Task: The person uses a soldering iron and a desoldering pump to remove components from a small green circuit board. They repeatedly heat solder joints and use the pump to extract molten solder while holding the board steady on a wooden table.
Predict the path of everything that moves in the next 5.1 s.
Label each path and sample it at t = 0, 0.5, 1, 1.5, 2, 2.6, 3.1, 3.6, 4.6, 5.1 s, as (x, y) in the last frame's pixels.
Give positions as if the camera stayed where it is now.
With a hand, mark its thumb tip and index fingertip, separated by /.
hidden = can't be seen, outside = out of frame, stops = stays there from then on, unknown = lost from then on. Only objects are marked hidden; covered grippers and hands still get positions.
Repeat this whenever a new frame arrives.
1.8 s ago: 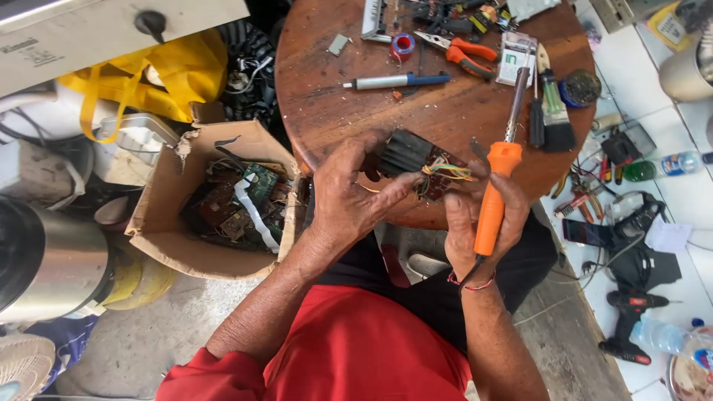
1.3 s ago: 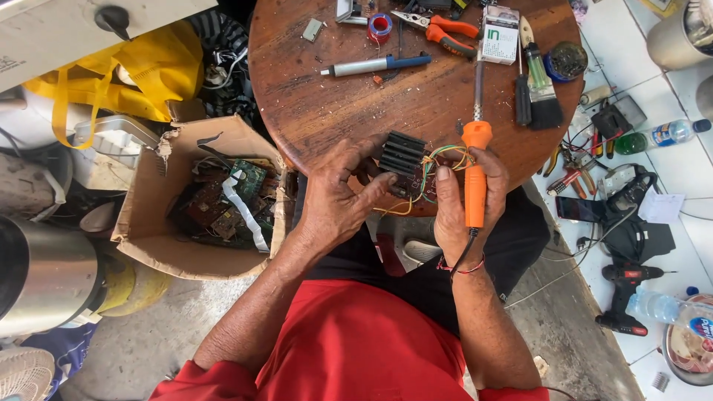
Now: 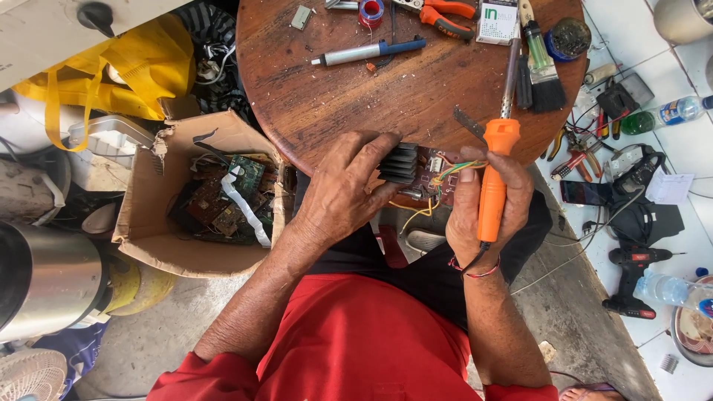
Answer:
orange soldering iron: (501, 137) (484, 189) (457, 219) (462, 227) (445, 225) (433, 212) (422, 220) (412, 217) (398, 212) (401, 213)
small green circuit board with heatsink and wires: (421, 176) (415, 176) (403, 173) (366, 159) (345, 128) (357, 131) (346, 118) (354, 107) stops
left hand: (402, 183)/(399, 131) (395, 175)/(398, 139) (390, 169)/(384, 146) (379, 193)/(355, 133) (345, 160)/(371, 140) (341, 143)/(361, 138) (306, 117)/(348, 116) (321, 104)/(350, 103) (326, 105)/(353, 107) (322, 106)/(350, 101)
right hand: (470, 167)/(493, 157) (445, 205)/(462, 211) (419, 224)/(431, 237) (432, 261)/(451, 253) (431, 259)/(436, 244) (411, 246)/(418, 225) (409, 263)/(419, 234) (414, 246)/(415, 229) (398, 243)/(408, 221) (402, 244)/(410, 224)

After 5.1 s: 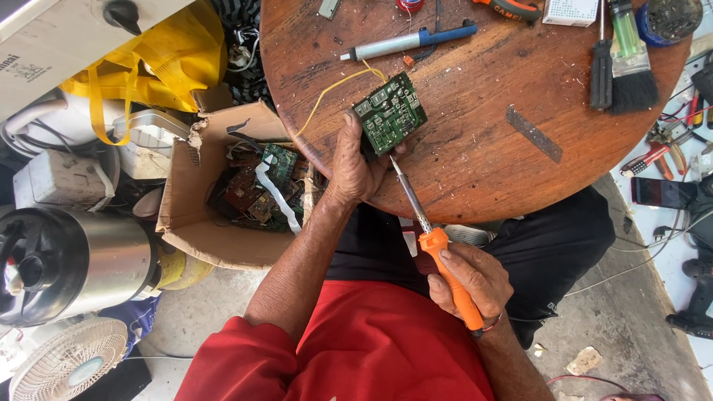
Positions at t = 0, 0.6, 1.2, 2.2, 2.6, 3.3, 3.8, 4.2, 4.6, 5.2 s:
orange soldering iron: (435, 242) (434, 231) (431, 228) (435, 231) (429, 228) (427, 223) (427, 222) (427, 224) (430, 224) (438, 222)
left hand: (350, 115)/(382, 104) (357, 107)/(389, 111) (364, 111)/(390, 112) (368, 115)/(388, 108) (356, 109)/(387, 110) (356, 117)/(383, 122) (360, 124)/(379, 124) (362, 128)/(376, 126) (364, 132)/(375, 128) (385, 136)/(375, 114)
right hand: (433, 276)/(444, 255) (427, 264)/(436, 242) (425, 261)/(432, 239) (430, 263)/(437, 243) (422, 257)/(429, 239) (421, 253)/(430, 233) (421, 252)/(428, 231) (421, 253)/(428, 233) (422, 255)/(431, 235) (431, 253)/(441, 231)

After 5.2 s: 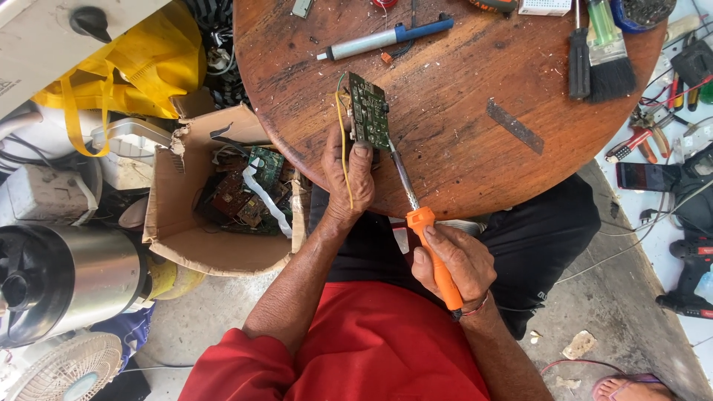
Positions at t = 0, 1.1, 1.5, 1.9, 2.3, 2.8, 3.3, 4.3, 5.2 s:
orange soldering iron: (421, 221) (423, 233) (422, 231) (421, 231) (421, 230) (419, 230) (417, 236) (420, 234) (424, 235)
small green circuit board with heatsink and wires: (369, 111) (363, 114) (362, 114) (362, 115) (362, 115) (358, 113) (357, 119) (361, 119) (371, 126)
left hand: (365, 136)/(354, 113) (351, 136)/(351, 118) (352, 135)/(350, 118) (352, 136)/(348, 118) (352, 135)/(347, 118) (346, 139)/(338, 122) (337, 136)/(336, 123) (337, 142)/(345, 135) (337, 127)/(363, 135)
right hand: (416, 252)/(424, 230) (421, 265)/(427, 244) (419, 262)/(424, 241) (419, 263)/(423, 242) (417, 261)/(422, 240) (415, 260)/(420, 239) (415, 269)/(418, 248) (426, 267)/(429, 245) (429, 265)/(431, 241)

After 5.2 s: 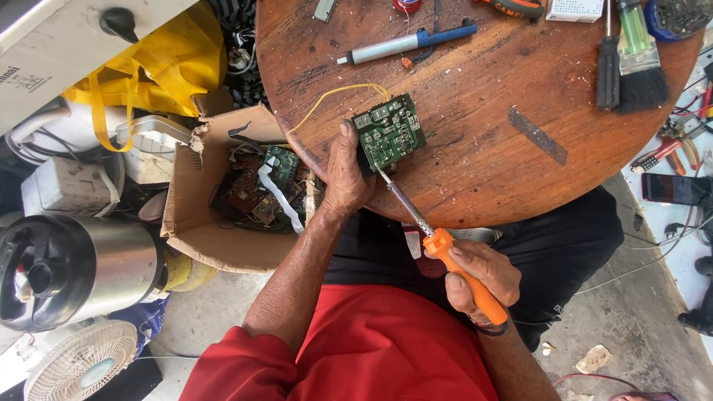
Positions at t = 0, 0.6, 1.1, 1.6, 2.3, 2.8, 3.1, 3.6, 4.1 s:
small green circuit board with heatsink and wires: (389, 131) (394, 137) (407, 148) (414, 150) (398, 138) (397, 140) (398, 137) (397, 138) (399, 150)
left hand: (354, 131)/(380, 140) (364, 123)/(385, 144) (379, 121)/(391, 127) (392, 187)/(397, 131) (369, 168)/(375, 135) (370, 170)/(377, 136) (372, 168)/(377, 135) (374, 169)/(375, 137) (370, 173)/(385, 136)
right hand: (444, 274)/(446, 250) (428, 270)/(429, 254) (431, 269)/(432, 251) (435, 274)/(439, 254) (438, 280)/(441, 263) (437, 277)/(442, 260) (440, 275)/(446, 257) (439, 274)/(446, 258) (457, 267)/(458, 245)

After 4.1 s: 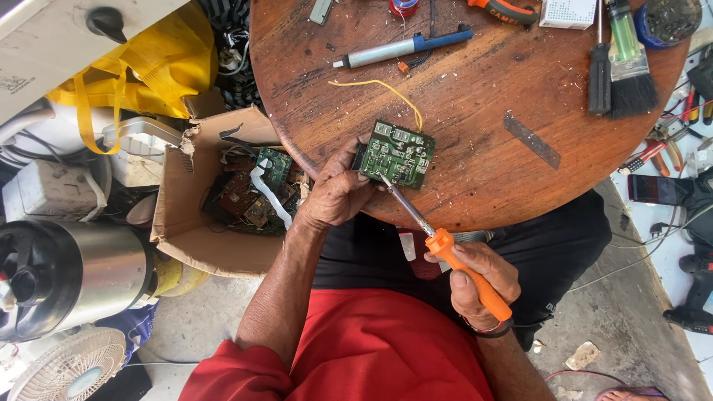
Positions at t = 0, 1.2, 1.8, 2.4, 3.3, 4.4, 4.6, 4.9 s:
orange soldering iron: (441, 243) (446, 246) (469, 243) (482, 239) (505, 249) (492, 245) (502, 229) (509, 224)
small green circuit board with heatsink and wires: (398, 155) (397, 153) (393, 135) stops
blue and silver desoldering pump: (404, 48) (404, 48) (404, 48) (404, 48) (368, 22) (287, 114) (297, 110) (309, 104)
left hand: (367, 177)/(382, 140) (371, 176)/(376, 146) (410, 183)/(376, 150) (386, 200)/(374, 173) (365, 56)/(353, 15) (297, 120)/(283, 91) (306, 114)/(304, 83) (297, 118)/(335, 90)
right hand: (456, 271)/(456, 249) (458, 278)/(460, 254) (473, 273)/(483, 254) (482, 275)/(495, 252) (510, 285)/(521, 260) (487, 263)/(510, 261) (517, 249)/(529, 233) (528, 231)/(527, 229)

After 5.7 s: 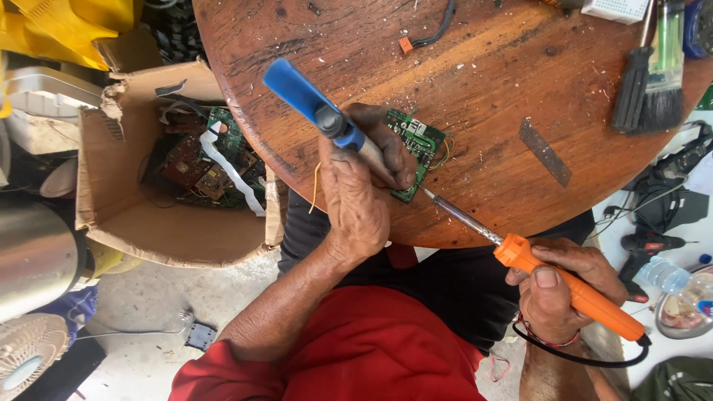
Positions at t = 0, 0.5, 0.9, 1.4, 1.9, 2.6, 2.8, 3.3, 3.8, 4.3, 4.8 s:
orange soldering iron: (515, 252) (505, 256) (501, 243) (514, 223) (514, 224) (516, 236) (517, 235) (514, 235) (515, 236) (516, 239) (535, 257)
small green circuit board with heatsink and wires: (409, 153) (408, 157) (404, 157) (418, 163) (425, 164) (432, 170) (432, 170) (429, 172) (442, 177) (457, 185) (436, 189)
blue and silver desoldering pump: (349, 137) (358, 160) (349, 153) (364, 157) (359, 148) (358, 151) (356, 148) (351, 146) (363, 151) (391, 161) (308, 178)
left hand: (342, 156)/(380, 115) (345, 172)/(370, 126) (328, 166)/(355, 116) (343, 172)/(371, 125) (335, 157)/(362, 117) (333, 157)/(356, 121) (331, 159)/(356, 119) (325, 156)/(355, 119) (347, 162)/(366, 121) (379, 173)/(392, 131) (282, 184)/(328, 138)
right hand: (538, 264)/(537, 251) (528, 269)/(524, 256) (527, 253)/(520, 242) (545, 227)/(530, 223) (545, 228)/(528, 224) (548, 242)/(534, 234) (549, 240)/(534, 233) (547, 241)/(532, 232) (547, 243)/(532, 233) (547, 248)/(532, 237) (566, 281)/(554, 259)

